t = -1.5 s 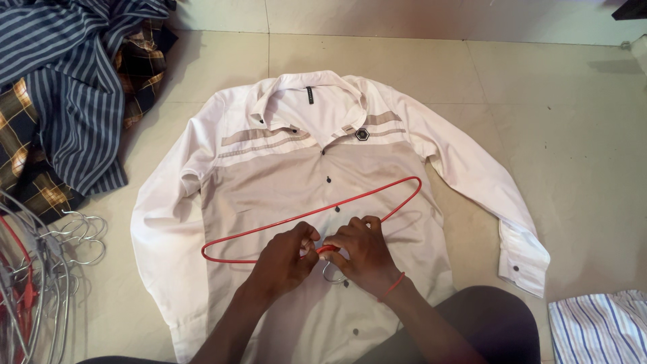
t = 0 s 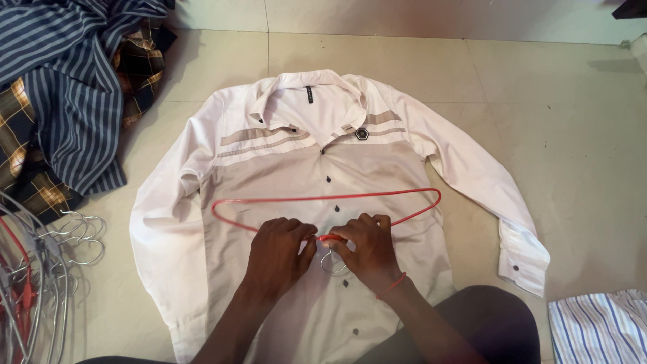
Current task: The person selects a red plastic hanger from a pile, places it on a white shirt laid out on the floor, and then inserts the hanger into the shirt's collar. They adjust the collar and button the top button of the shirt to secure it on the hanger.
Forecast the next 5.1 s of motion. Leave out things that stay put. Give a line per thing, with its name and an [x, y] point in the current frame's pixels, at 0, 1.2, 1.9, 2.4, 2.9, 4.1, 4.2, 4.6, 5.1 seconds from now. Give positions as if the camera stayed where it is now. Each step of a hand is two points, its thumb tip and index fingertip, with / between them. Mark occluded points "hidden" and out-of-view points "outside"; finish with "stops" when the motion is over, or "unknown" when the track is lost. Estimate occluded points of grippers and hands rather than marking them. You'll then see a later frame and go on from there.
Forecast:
red hanger with metal hook: [327, 216] [319, 232] [329, 210] [322, 213] [308, 223] [314, 235] [314, 238] [316, 246] [324, 251]
left hand: [310, 243]/[312, 233] [312, 249]/[305, 250] [306, 228]/[296, 241] [322, 231]/[323, 217] [297, 210]/[302, 210] [298, 225]/[302, 210] [305, 229]/[308, 214] [304, 237]/[311, 224] [314, 242]/[319, 229]
right hand: [326, 243]/[334, 238] [321, 254]/[326, 250] [329, 237]/[336, 234] [342, 224]/[338, 233] [347, 220]/[347, 212] [357, 228]/[352, 236] [354, 230]/[351, 239] [355, 228]/[354, 223] [345, 233]/[345, 231]

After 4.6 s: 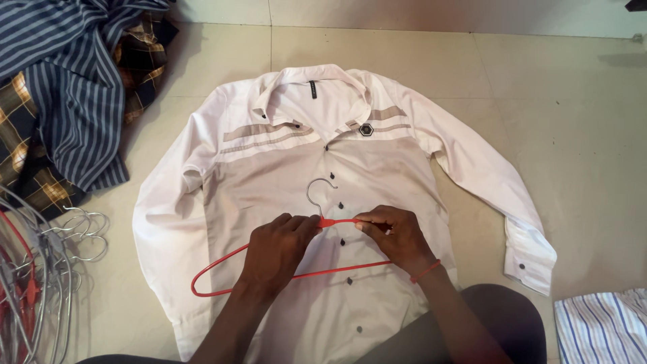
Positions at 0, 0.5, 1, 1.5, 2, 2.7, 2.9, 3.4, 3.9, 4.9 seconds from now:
red hanger with metal hook: [319, 245] [328, 250] [328, 251] [328, 251] [327, 250] [322, 244] [320, 243] [311, 227] [357, 178] [336, 193]
left hand: [308, 236]/[314, 222] [318, 241]/[323, 228] [318, 240]/[322, 228] [315, 241]/[321, 226] [313, 243]/[320, 226] [313, 234]/[315, 222] [313, 229]/[311, 219] [297, 215]/[296, 204] [244, 181]/[237, 181] [224, 184]/[219, 203]
right hand: [360, 226]/[358, 221] [349, 232]/[350, 230] [347, 230]/[346, 228] [347, 229]/[345, 224] [351, 229]/[350, 224] [360, 226]/[359, 222] [363, 225]/[364, 220] [381, 209]/[382, 206] [436, 181]/[440, 179] [430, 186]/[427, 189]

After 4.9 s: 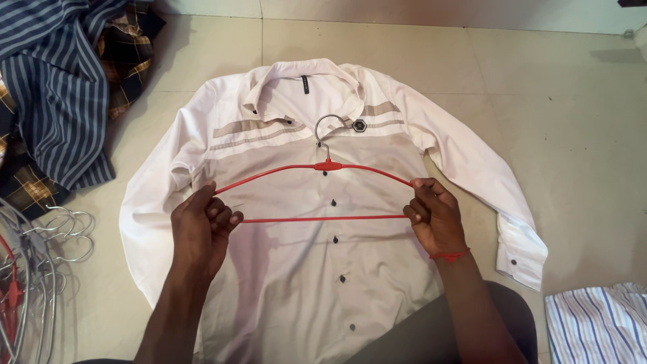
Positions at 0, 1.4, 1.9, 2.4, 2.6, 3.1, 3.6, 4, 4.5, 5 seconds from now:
red hanger with metal hook: [326, 191] [324, 198] [324, 200] [325, 201] [325, 195] [335, 188] [348, 211] [349, 214] [341, 208] [358, 224]
left hand: [211, 183]/[206, 202] [229, 184]/[212, 216] [231, 185]/[207, 216] [234, 186]/[210, 217] [231, 186]/[217, 217] [242, 191]/[246, 194] [300, 252]/[287, 213] [298, 259]/[292, 209] [288, 249]/[286, 213] [289, 242]/[308, 211]
right hand: [421, 183]/[418, 186] [408, 188]/[409, 193] [407, 189]/[408, 195] [406, 189]/[408, 197] [415, 186]/[411, 188] [448, 175]/[435, 180] [461, 176]/[439, 189] [455, 178]/[441, 193] [436, 179]/[440, 181] [367, 191]/[381, 180]

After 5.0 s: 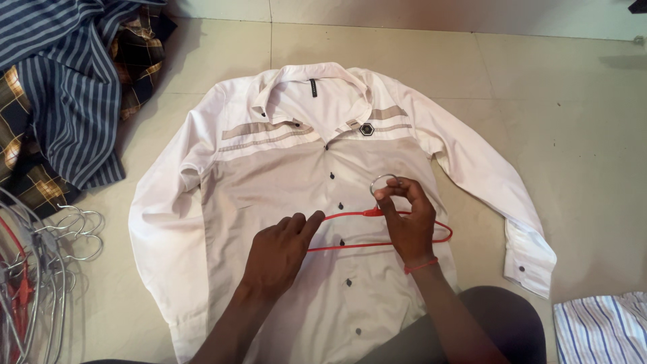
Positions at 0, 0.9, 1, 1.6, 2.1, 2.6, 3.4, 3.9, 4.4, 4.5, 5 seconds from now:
red hanger with metal hook: [366, 227] [360, 216] [360, 219] [318, 229] [318, 212] [333, 238] [339, 243] [336, 239] [333, 241] stops
left hand: [296, 244]/[315, 213] [298, 239]/[307, 207] [298, 244]/[304, 207] [332, 269]/[315, 247] [329, 274]/[312, 235] [320, 227]/[310, 212] [336, 280]/[322, 227] [330, 269]/[322, 224] [320, 267]/[322, 223] [319, 266]/[321, 224] [322, 267]/[308, 237]
right hand: [375, 195]/[389, 183] [374, 202]/[387, 190] [369, 207]/[377, 198] [337, 243]/[335, 237] [335, 241]/[337, 235] [351, 224]/[352, 221] [343, 225]/[336, 206] [345, 224]/[336, 209] [341, 228]/[341, 225] [342, 229]/[347, 232] [350, 230]/[348, 229]

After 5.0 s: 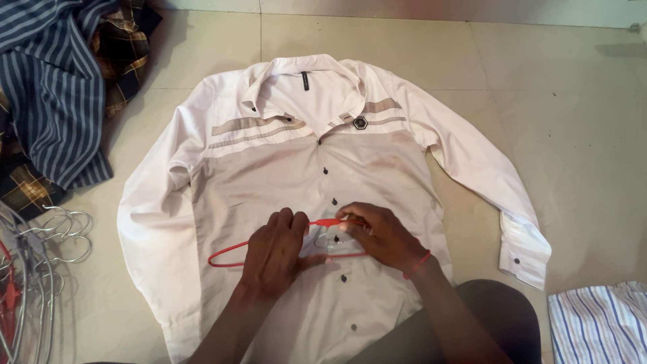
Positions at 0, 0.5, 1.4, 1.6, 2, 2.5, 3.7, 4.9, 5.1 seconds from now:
red hanger with metal hook: [323, 239] [328, 246] [314, 231] [311, 232] [303, 241] [305, 232] [297, 230] [291, 217] [294, 224]
left hand: [316, 262]/[301, 232] [318, 251]/[323, 213] [315, 251]/[307, 202] [317, 236]/[306, 202] [295, 196]/[300, 219] [290, 200]/[293, 216] [300, 219]/[277, 180] [289, 211]/[288, 203] [295, 216]/[290, 204]
right hand: [343, 225]/[342, 223] [349, 220]/[344, 226] [348, 204]/[367, 212] [348, 203]/[364, 210] [340, 206]/[357, 211] [340, 206]/[357, 210] [350, 209]/[355, 211] [345, 213]/[344, 215] [346, 218]/[348, 228]

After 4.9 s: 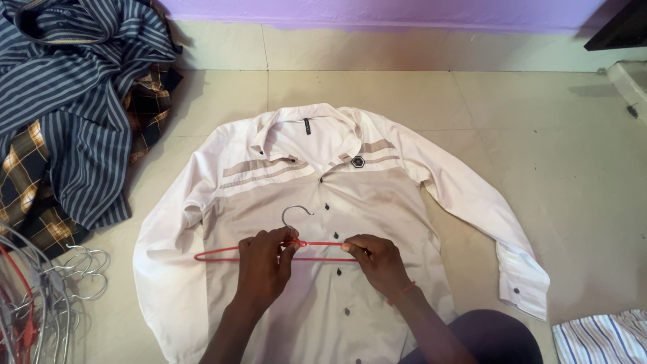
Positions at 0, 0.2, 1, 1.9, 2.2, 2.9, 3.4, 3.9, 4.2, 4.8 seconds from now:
red hanger with metal hook: [296, 251] [299, 258] [290, 254] [343, 216] [346, 216] [376, 212] [358, 222] [330, 243] [316, 244] [324, 256]
left hand: [295, 245]/[293, 238] [300, 249]/[296, 239] [285, 237]/[279, 233] [265, 223]/[268, 226] [263, 223]/[273, 224] [265, 240]/[275, 232] [271, 249]/[276, 243] [293, 243]/[295, 246] [282, 238]/[282, 242] [294, 248]/[296, 251]
right hand: [346, 246]/[346, 247] [348, 250]/[350, 260] [388, 219]/[378, 232] [447, 208]/[433, 215] [447, 211]/[434, 215] [463, 214]/[452, 219] [455, 210]/[445, 214] [428, 210]/[418, 214] [411, 213]/[405, 213] [356, 235]/[357, 232]

